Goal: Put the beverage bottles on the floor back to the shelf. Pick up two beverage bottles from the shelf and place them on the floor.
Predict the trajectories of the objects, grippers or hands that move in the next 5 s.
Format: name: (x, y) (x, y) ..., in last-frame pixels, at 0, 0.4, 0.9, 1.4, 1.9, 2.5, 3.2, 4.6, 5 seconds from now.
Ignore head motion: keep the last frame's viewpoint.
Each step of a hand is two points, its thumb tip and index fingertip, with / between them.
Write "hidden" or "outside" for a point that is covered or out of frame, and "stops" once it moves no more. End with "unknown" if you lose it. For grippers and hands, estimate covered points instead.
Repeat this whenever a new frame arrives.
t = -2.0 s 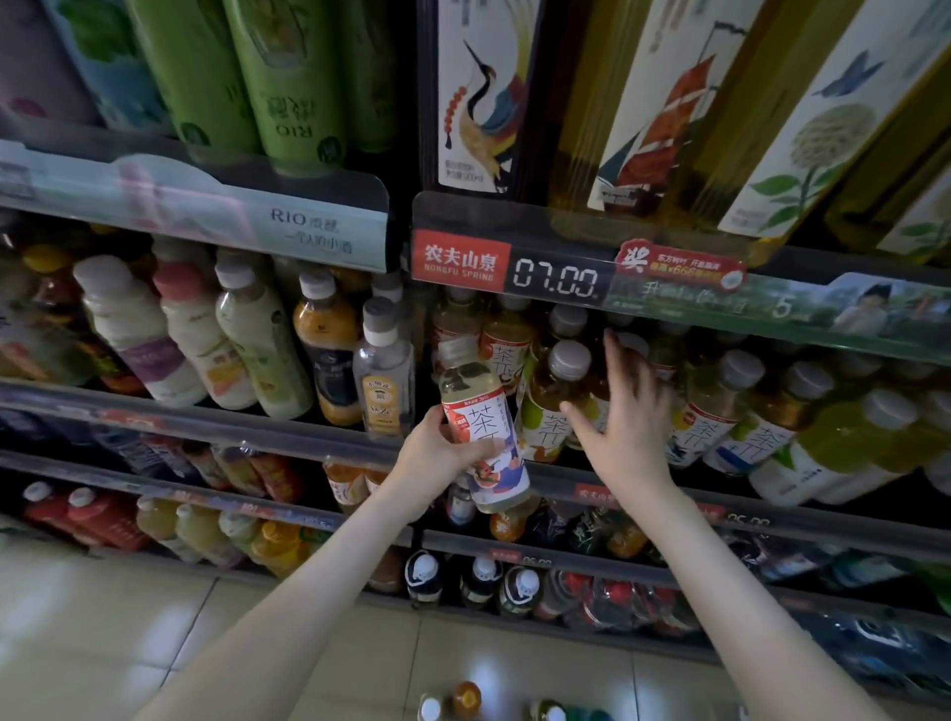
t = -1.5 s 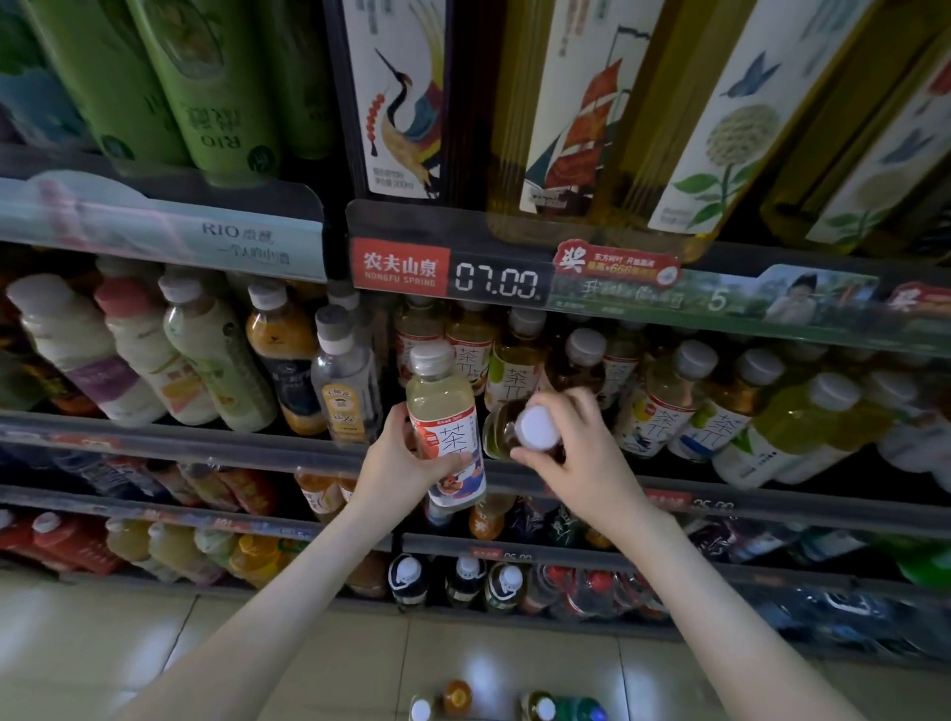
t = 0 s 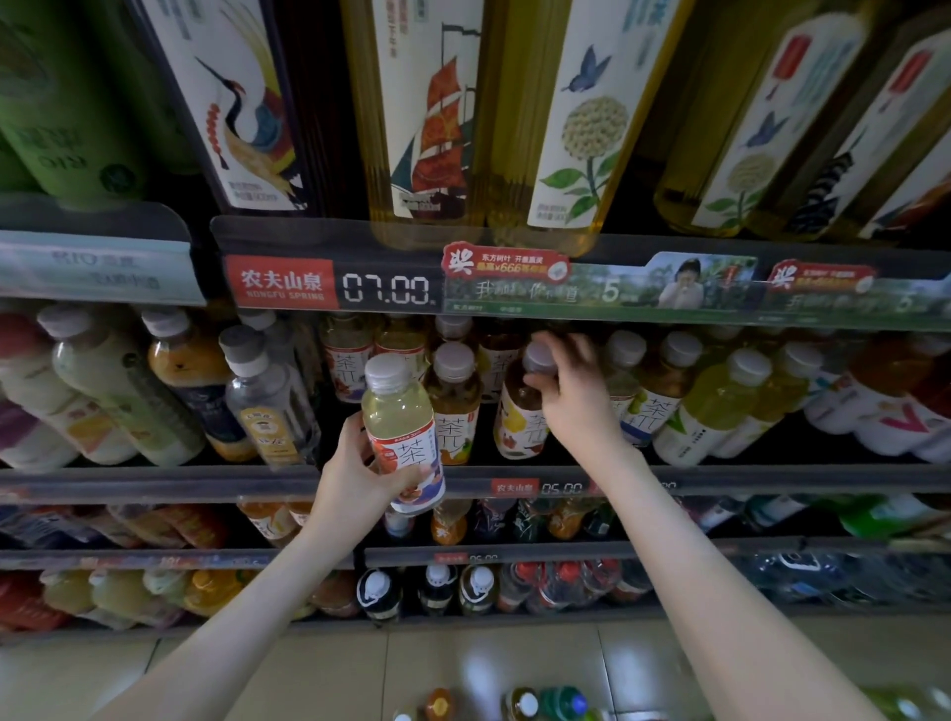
pale tea bottle with red and purple label: (403, 434) (406, 441) (538, 471) (561, 402) (543, 399) (567, 403) stops
dark tea bottle with lemon label: (523, 404) (493, 394) stops
left hand: (430, 470)/(383, 413) (433, 478)/(390, 413) (537, 514)/(526, 426) (462, 435)/(440, 348) (458, 440)/(439, 353) (738, 538)/(766, 463) outside outside outside
right hand: (533, 374)/(536, 330) (459, 398)/(487, 323) (542, 451)/(557, 404) (558, 372)/(583, 325) (556, 390)/(555, 316) (840, 527)/(859, 453) outside outside outside

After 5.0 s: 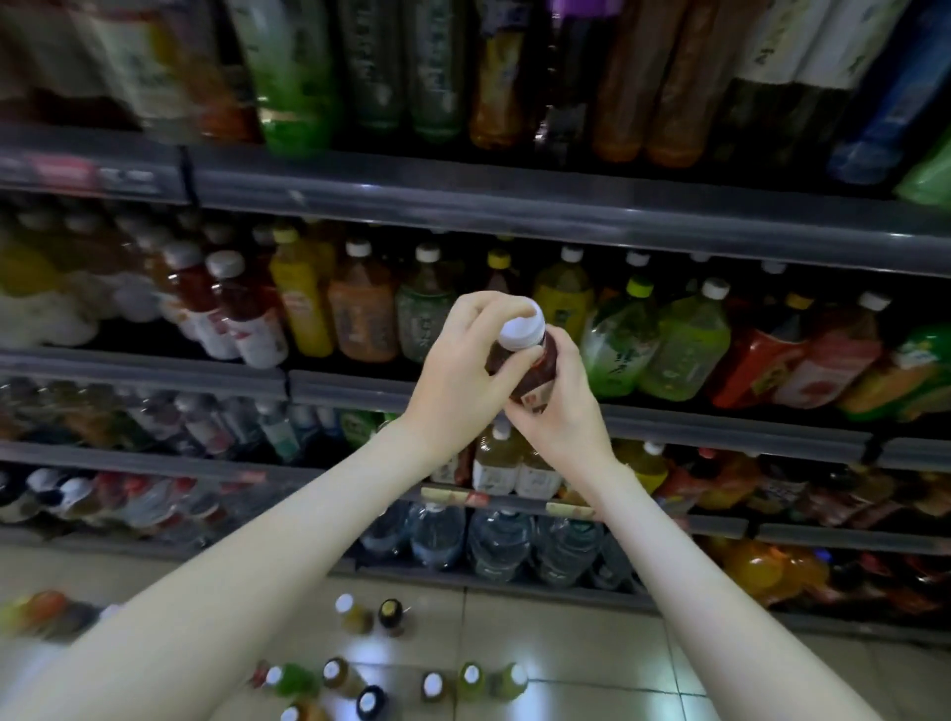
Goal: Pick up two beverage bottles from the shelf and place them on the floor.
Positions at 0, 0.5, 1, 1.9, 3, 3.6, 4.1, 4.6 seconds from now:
dark red tea bottle with horse label: (525, 360) outside outside outside outside outside outside outside
left hand: (531, 347)/(529, 308) outside outside outside outside outside outside outside
right hand: (496, 390)/(536, 325) outside outside outside outside outside outside outside

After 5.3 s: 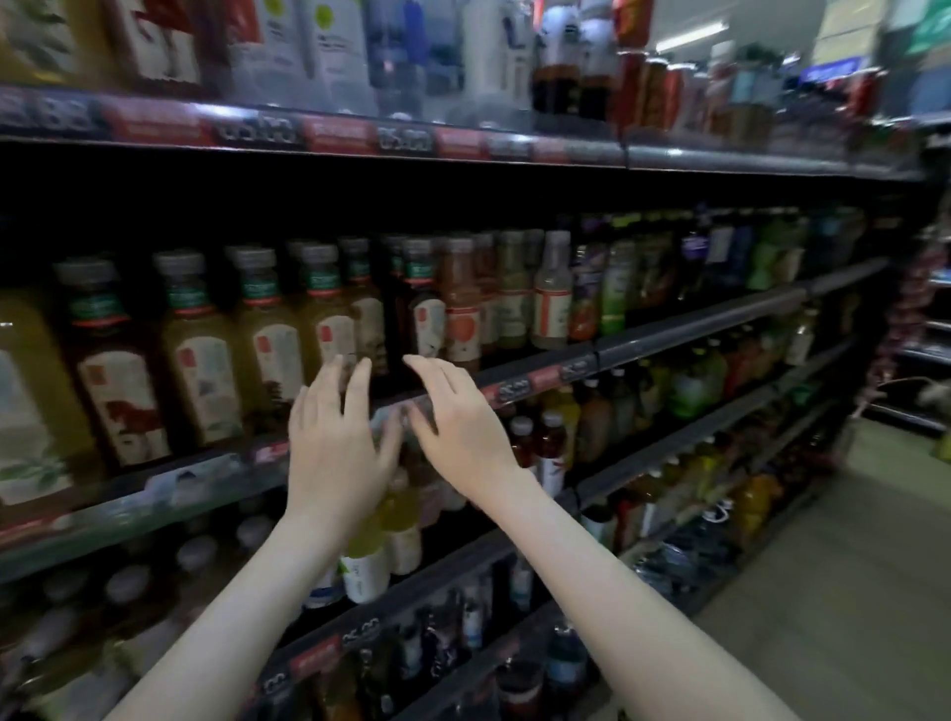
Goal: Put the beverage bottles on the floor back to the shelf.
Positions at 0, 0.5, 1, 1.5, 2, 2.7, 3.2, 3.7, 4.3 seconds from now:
peach vitamin water bottle: hidden hidden hidden (801, 255) (801, 255) (805, 251) (831, 240) (837, 313) (909, 474)
left hand: (409, 409)/(375, 364) (690, 415)/(671, 366) (797, 355)/(779, 320) (920, 324)/(901, 296) (875, 282)/(868, 257) (797, 256)/(803, 221) (823, 257)/(826, 227) (861, 320)/(833, 311) (950, 498)/(914, 491)
right hand: (429, 402)/(429, 356) (742, 378)/(744, 338) (852, 313)/(857, 281) outside (919, 286)/(930, 253) (809, 256)/(810, 227) (835, 253)/(839, 226) (866, 311)/(832, 305) (923, 469)/(908, 468)

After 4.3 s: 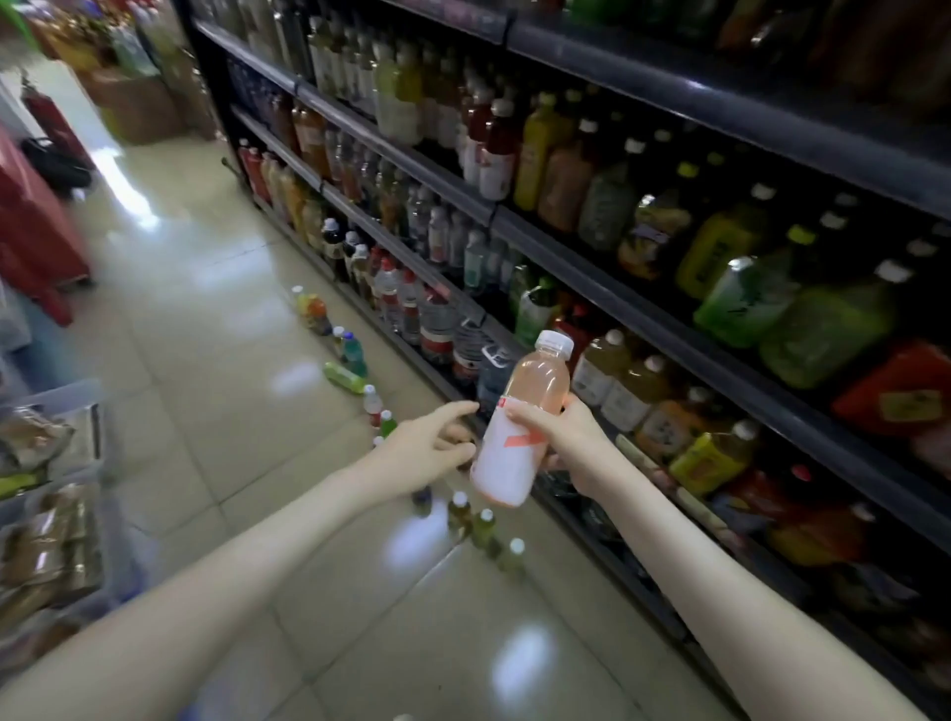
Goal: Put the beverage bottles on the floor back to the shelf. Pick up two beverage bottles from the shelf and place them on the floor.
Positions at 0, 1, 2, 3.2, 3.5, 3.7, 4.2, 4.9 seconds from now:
peach vitamin water bottle: (522, 422) (262, 143) (398, 107) (417, 123) stops
left hand: (473, 447)/(479, 404) (229, 118)/(240, 91) (337, 72)/(340, 47) (406, 93)/(427, 73) (468, 74)/(494, 24) (538, 67)/outside (932, 98)/outside outside
right hand: (505, 405)/(516, 401) (229, 112)/(251, 119) (368, 91)/(397, 82) (416, 87)/(443, 71) (479, 74)/(520, 50) (556, 56)/(625, 8) outside outside

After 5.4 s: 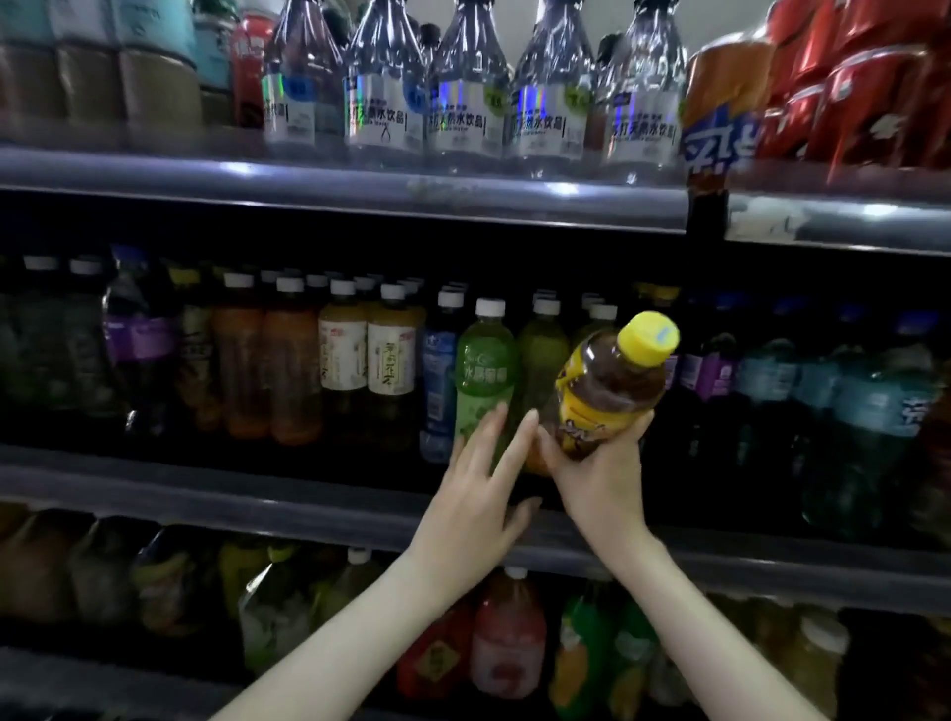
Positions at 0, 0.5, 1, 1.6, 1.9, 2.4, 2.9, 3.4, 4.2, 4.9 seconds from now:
iced tea bottle with yellow cap and label: (602, 394) (344, 657) outside outside outside outside outside (3, 351) outside hidden
grape Fanta bottle with blue cap: (140, 345) (140, 345) (140, 345) (140, 345) (140, 345) (140, 345) (140, 345) (156, 347) (334, 490) (896, 579)
left hand: (536, 494)/(533, 406) outside/(283, 614) outside outside outside outside (15, 429)/outside (68, 416)/(8, 327) (195, 579)/(214, 477) (721, 576)/(729, 474)
right hand: (535, 430)/(602, 387) outside/(397, 590) outside outside outside outside (27, 395)/(72, 331) (104, 387)/(180, 343) (260, 508)/(330, 494) (721, 558)/(750, 536)

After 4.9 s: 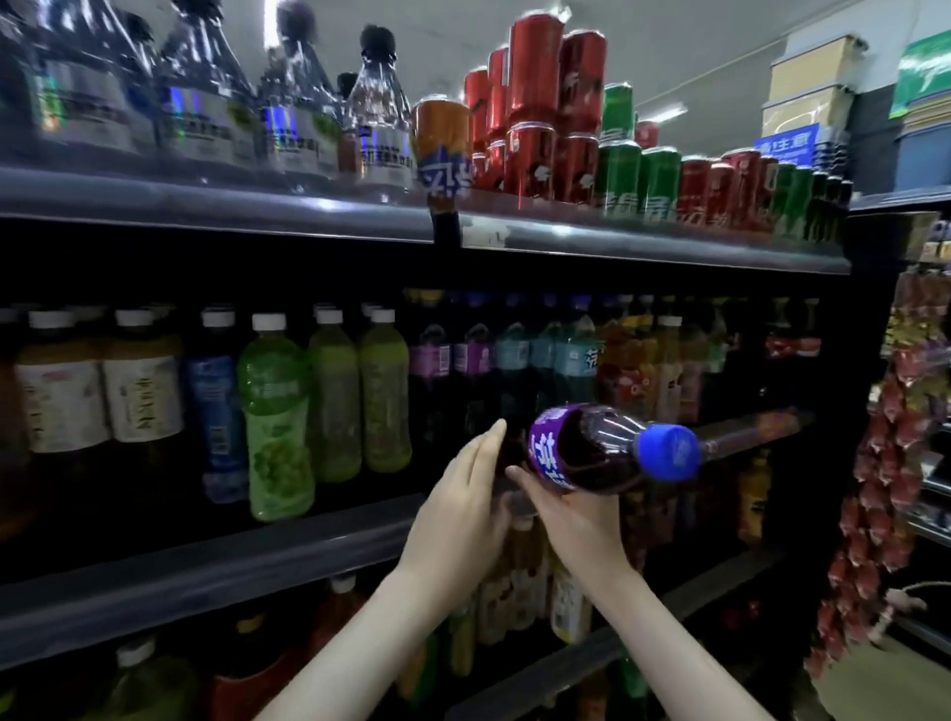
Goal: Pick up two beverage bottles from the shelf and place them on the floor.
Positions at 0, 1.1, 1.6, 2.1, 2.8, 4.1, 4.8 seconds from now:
grape Fanta bottle with blue cap: (591, 449) (485, 369) stops
red Qoo juice bottle: (630, 372) (630, 372) (624, 367) (724, 401) (719, 541) (691, 498) (691, 498)
orange Qoo juice bottle: hidden (636, 366) (636, 366) (636, 366) (636, 366) (636, 366) (663, 366)
left hand: (505, 488)/(497, 413) (515, 415)/(501, 357) (608, 426)/(616, 372) (695, 464)/(674, 421) (672, 553)/(643, 531) (652, 391)/(640, 346) (669, 408)/(645, 372)
right hand: (503, 475)/(517, 453) (572, 393)/(584, 362) (601, 392)/(620, 363) (688, 435)/(707, 400) (705, 562)/(713, 528) (669, 390)/(666, 364) (664, 392)/(663, 368)

